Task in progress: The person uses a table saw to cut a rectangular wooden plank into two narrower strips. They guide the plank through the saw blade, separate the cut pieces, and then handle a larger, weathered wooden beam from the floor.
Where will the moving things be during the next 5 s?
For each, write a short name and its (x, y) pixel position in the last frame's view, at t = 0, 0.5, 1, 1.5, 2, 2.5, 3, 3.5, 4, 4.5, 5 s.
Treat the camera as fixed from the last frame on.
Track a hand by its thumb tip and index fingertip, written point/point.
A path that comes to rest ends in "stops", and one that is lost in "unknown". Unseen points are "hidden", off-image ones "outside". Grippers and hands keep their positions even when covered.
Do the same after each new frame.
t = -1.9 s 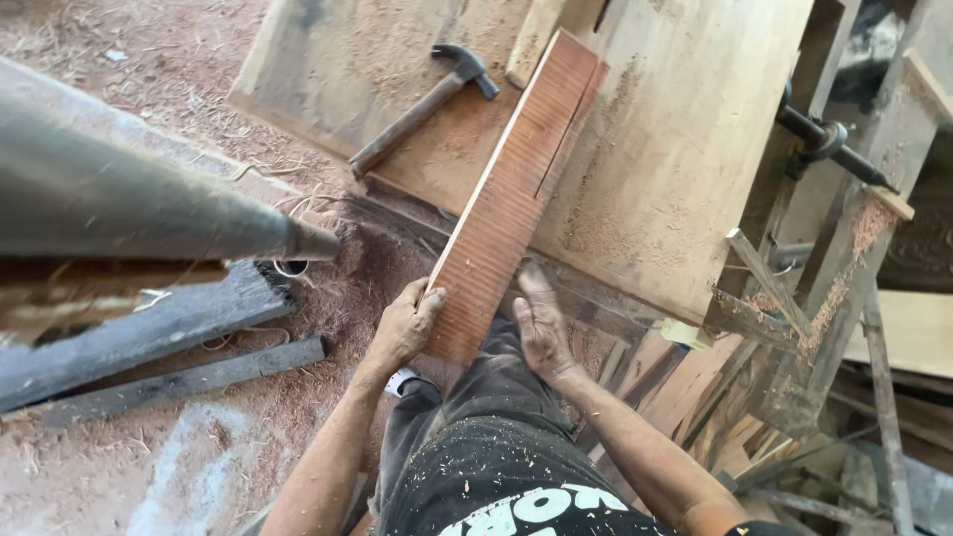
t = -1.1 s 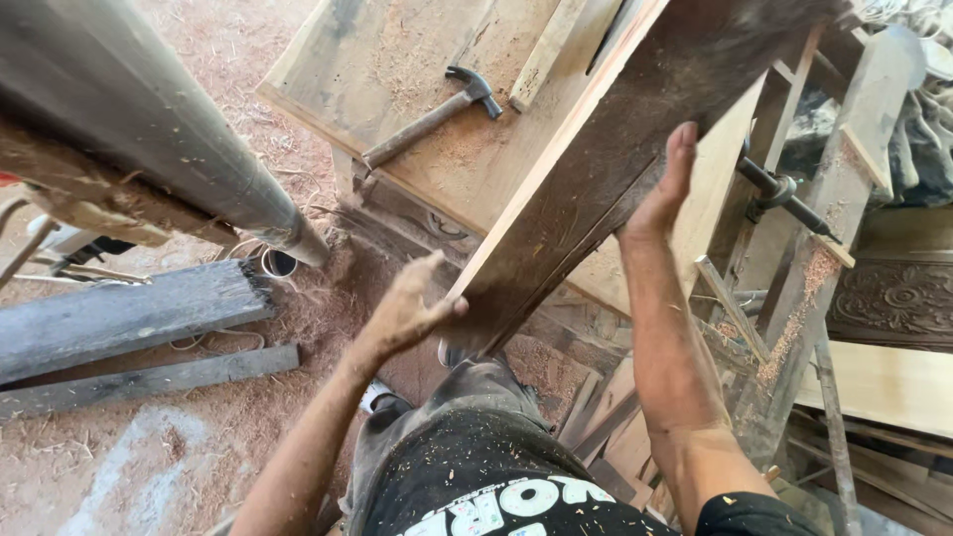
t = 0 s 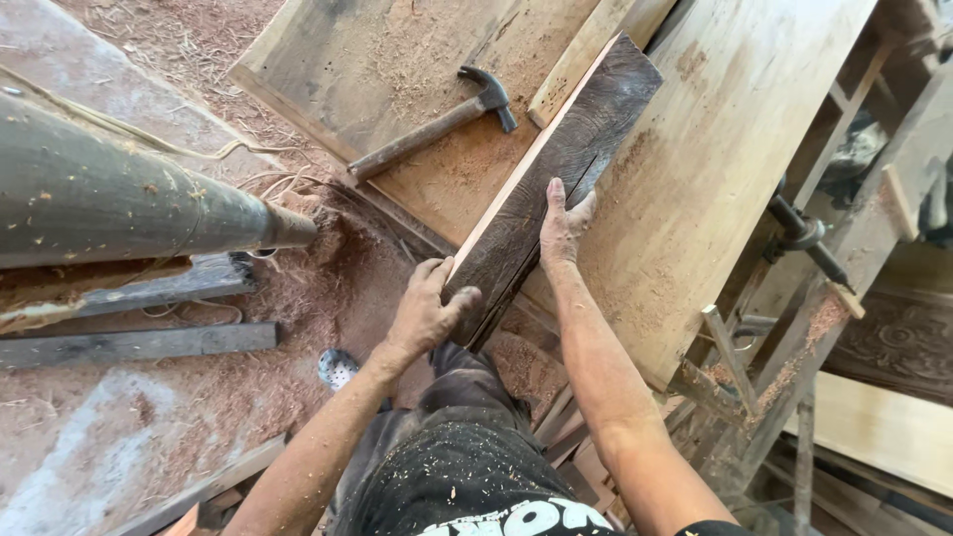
reddish wooden plank with one dark face: (548, 186) (569, 169) (580, 151) (583, 147) (591, 141) (594, 138) (599, 130) (603, 123) (608, 118) stops
left hand: (479, 291)/(449, 253) (495, 279)/(493, 238) (506, 266)/(501, 227) (512, 259)/(506, 230) (519, 247)/(516, 219) (524, 240)/(520, 213) (529, 229)/(525, 205) (532, 218)/(532, 196) (533, 214)/(533, 191) (539, 210)/(536, 187) (546, 203)/(543, 181)
right hand: (555, 174)/(594, 178) (572, 156)/(613, 171) (583, 147)/(618, 156) (586, 142)/(627, 159) (592, 134)/(631, 152) (597, 127)/(637, 146) (601, 121)/(641, 141) (605, 111)/(646, 133) (596, 130)/(636, 147) (585, 145)/(630, 150) (592, 135)/(636, 147)

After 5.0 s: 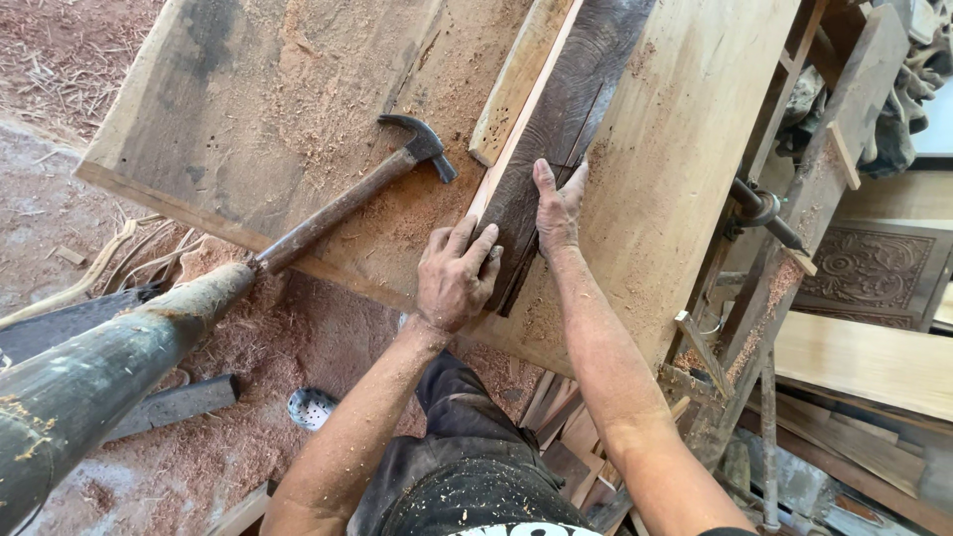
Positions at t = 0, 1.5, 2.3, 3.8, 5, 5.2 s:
reddish wooden plank with one dark face: (558, 134) (564, 119) (567, 114) (568, 109) (572, 100) (572, 94)
left hand: (499, 253)/(492, 227) (510, 221)/(509, 193) (518, 206)/(515, 176) (511, 212)/(513, 167) (502, 179)/(523, 151) (490, 178)/(509, 150)
right hand: (539, 158)/(587, 156) (552, 130)/(599, 134) (542, 173)/(578, 162) (514, 212)/(567, 172) stops

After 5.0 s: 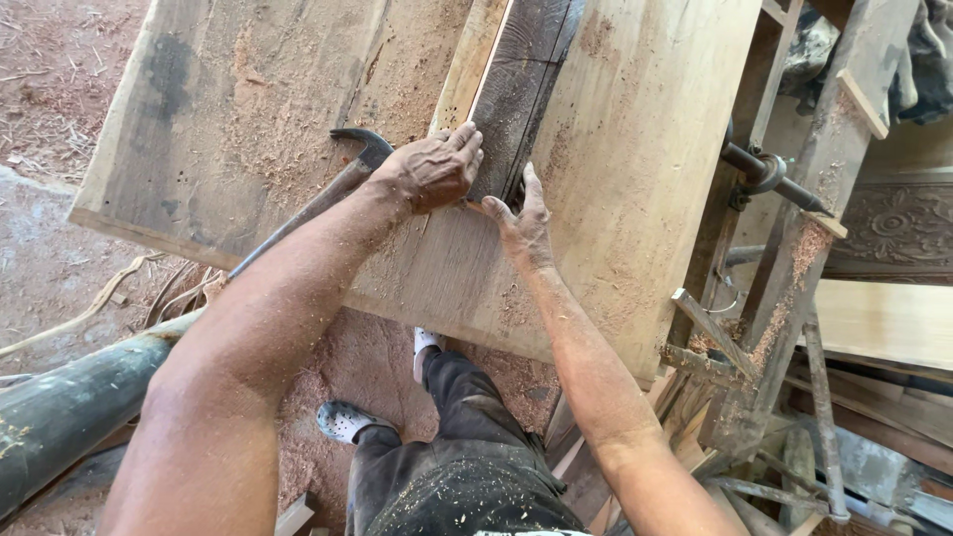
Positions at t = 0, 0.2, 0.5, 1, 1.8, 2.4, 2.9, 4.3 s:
reddish wooden plank with one dark face: (521, 86) (521, 80) (520, 90) (516, 96) (520, 95) (517, 100) (522, 89) (532, 39)
left hand: (465, 173)/(483, 144) (454, 174)/(470, 145) (461, 175)/(469, 153) (464, 179)/(469, 157) (466, 155)/(479, 135) (470, 142)/(477, 122) (474, 127)/(484, 105) (492, 47)/(505, 22)
right hand: (480, 199)/(532, 156) (480, 200)/(533, 155) (479, 200)/(532, 155) (484, 193)/(535, 149) (514, 167)/(535, 139) (514, 176)/(523, 148) (522, 162)/(530, 141) (598, 169)/(619, 153)

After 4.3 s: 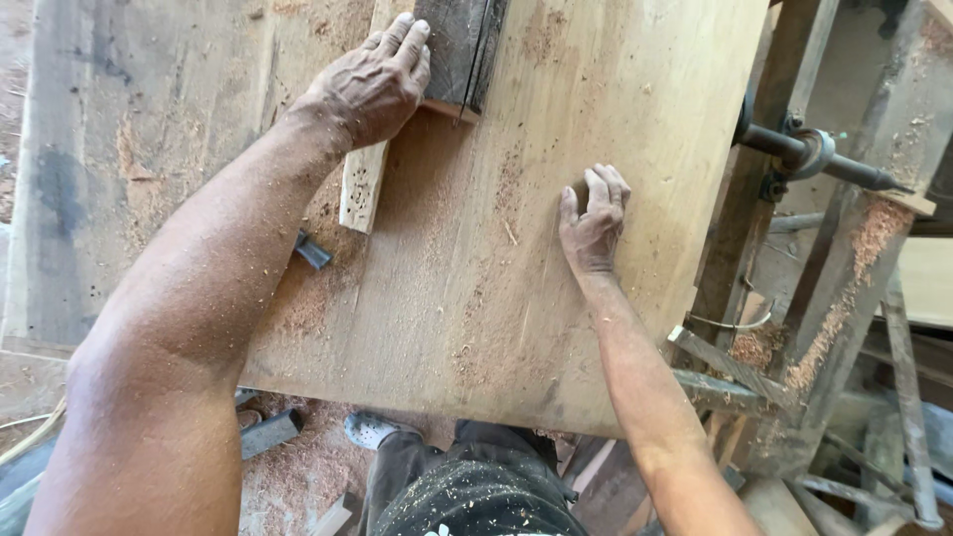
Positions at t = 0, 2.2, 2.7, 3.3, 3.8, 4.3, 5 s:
reddish wooden plank with one dark face: (459, 52) hidden hidden outside (188, 28) (234, 330) outside
right hand: (568, 188)/(589, 168) (559, 214)/(585, 188) (562, 211)/(587, 184) (563, 206)/(588, 179) (565, 192)/(588, 169) (400, 279)/(381, 244) (187, 488)/(109, 462)

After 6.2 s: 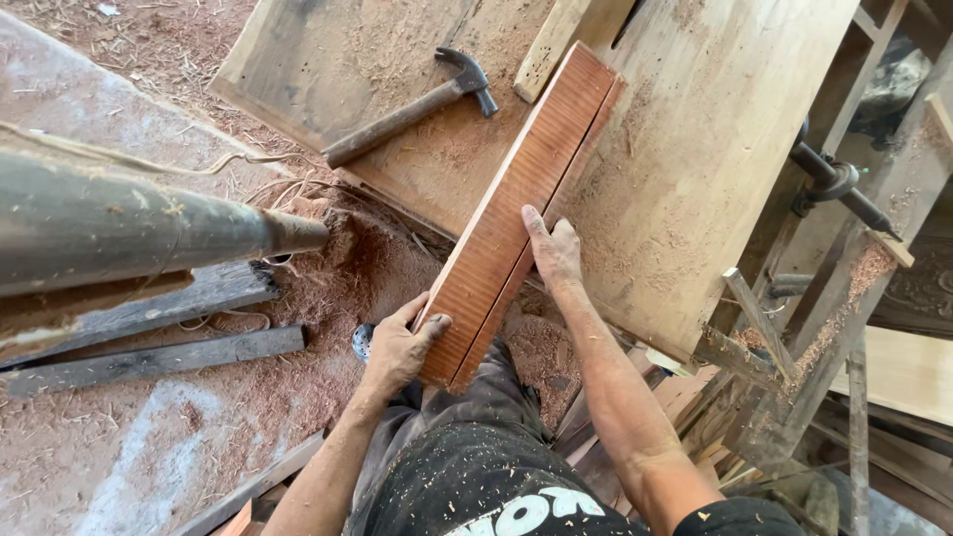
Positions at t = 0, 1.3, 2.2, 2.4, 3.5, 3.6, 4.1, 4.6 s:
reddish wooden plank with one dark face: (521, 216) (548, 169) (617, 52) (620, 38) outside outside outside (636, 4)
left hand: (446, 319)/(428, 290) (522, 203)/(505, 205) (542, 137)/(529, 133) (547, 120)/(536, 106) (579, 42)/(569, 26) (579, 40)/(568, 26) (577, 37)/(567, 30) (587, 29)/(578, 9)
right hand: (527, 213)/(544, 235) (559, 177)/(600, 174) (568, 130)/(595, 121) (571, 126)/(599, 122) (641, 151)/(671, 143) (638, 151)/(669, 143) (601, 153)/(632, 120) (588, 128)/(615, 90)

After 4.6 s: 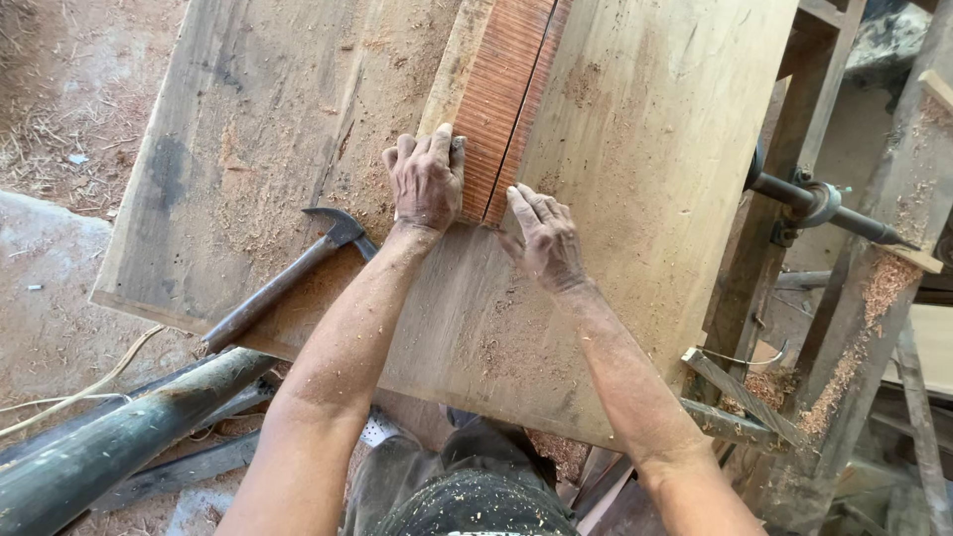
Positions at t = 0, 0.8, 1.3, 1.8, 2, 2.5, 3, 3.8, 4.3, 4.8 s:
reddish wooden plank with one dark face: (506, 101) (512, 98) (519, 81) (522, 70) (526, 63) (529, 59) (528, 68) (530, 62) (532, 58) (532, 41)
left hand: (460, 139)/(447, 119) (466, 122)/(451, 105) (470, 106)/(458, 96) (476, 94)/(467, 90) (479, 86)/(471, 84) (482, 69)/(473, 63) (485, 55)/(476, 55) (491, 37)/(481, 36) (494, 21)/(486, 20) (495, 12)/(490, 13)
right hand: (494, 229)/(514, 184) (606, 215)/(629, 199) (617, 223)/(642, 204) (620, 225)/(646, 207) (622, 226)/(647, 207) (621, 229)/(645, 211) (619, 232)/(643, 211) (618, 235)/(643, 214) (617, 235)/(642, 214) (620, 225)/(644, 210)

